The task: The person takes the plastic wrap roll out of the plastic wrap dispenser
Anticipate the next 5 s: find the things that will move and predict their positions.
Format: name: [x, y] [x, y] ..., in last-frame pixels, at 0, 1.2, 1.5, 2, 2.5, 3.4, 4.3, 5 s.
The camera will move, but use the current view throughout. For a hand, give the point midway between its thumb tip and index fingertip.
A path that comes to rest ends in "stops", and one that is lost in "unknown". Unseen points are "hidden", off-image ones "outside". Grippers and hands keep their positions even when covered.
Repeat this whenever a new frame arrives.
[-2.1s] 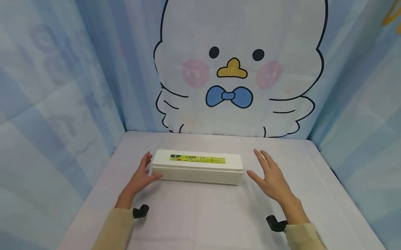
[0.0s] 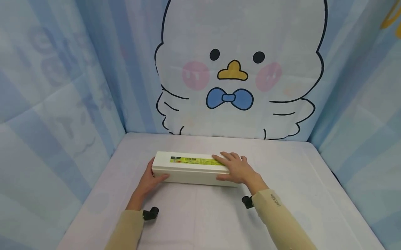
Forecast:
white dispenser lid with green label: [198, 162] [198, 157] [202, 155] [212, 151] [227, 147] [258, 158] [273, 163] [282, 168]
right hand: [216, 166] [216, 161] [221, 160] [231, 158] [246, 157] [276, 170] [291, 177] [299, 183]

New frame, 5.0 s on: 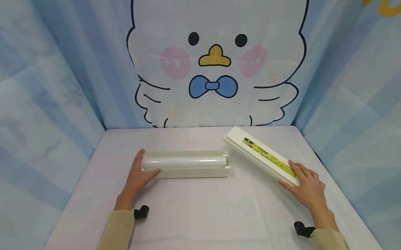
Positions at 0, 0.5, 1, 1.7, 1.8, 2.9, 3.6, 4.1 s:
white dispenser lid with green label: [268, 156] [270, 158] [279, 159] [284, 163] stops
right hand: [284, 170] [287, 170] [293, 172] [296, 174] [296, 174] [296, 169] [285, 156] [275, 151]

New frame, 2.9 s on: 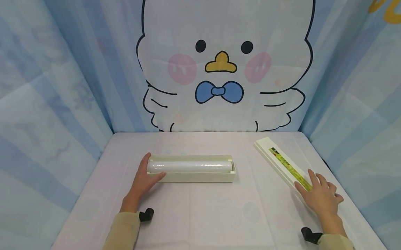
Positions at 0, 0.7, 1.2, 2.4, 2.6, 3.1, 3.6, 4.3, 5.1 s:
right hand: [303, 175] [291, 162] [281, 157] [249, 152] [243, 151] [229, 151] [220, 155] [214, 160] [214, 166]

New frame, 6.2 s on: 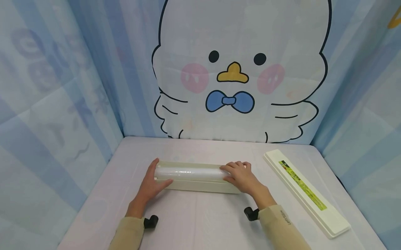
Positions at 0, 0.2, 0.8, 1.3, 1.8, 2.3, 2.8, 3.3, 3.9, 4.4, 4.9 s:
plastic wrap roll: [197, 174] [198, 173] [197, 172] [197, 173] [197, 173] [196, 173] [197, 174] [197, 174] [198, 171] [204, 166] [214, 162]
right hand: [223, 173] [223, 172] [223, 170] [220, 170] [218, 173] [218, 174] [216, 176] [216, 176] [219, 173] [227, 170] [236, 170]

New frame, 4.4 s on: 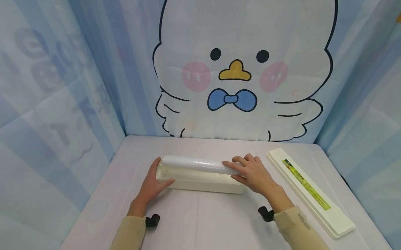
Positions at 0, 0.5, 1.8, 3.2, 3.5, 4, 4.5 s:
plastic wrap roll: [206, 165] [216, 162] [248, 165] [273, 180] [274, 183] stops
right hand: [229, 169] [238, 169] [268, 179] [290, 196] [289, 198] [288, 200] [286, 201]

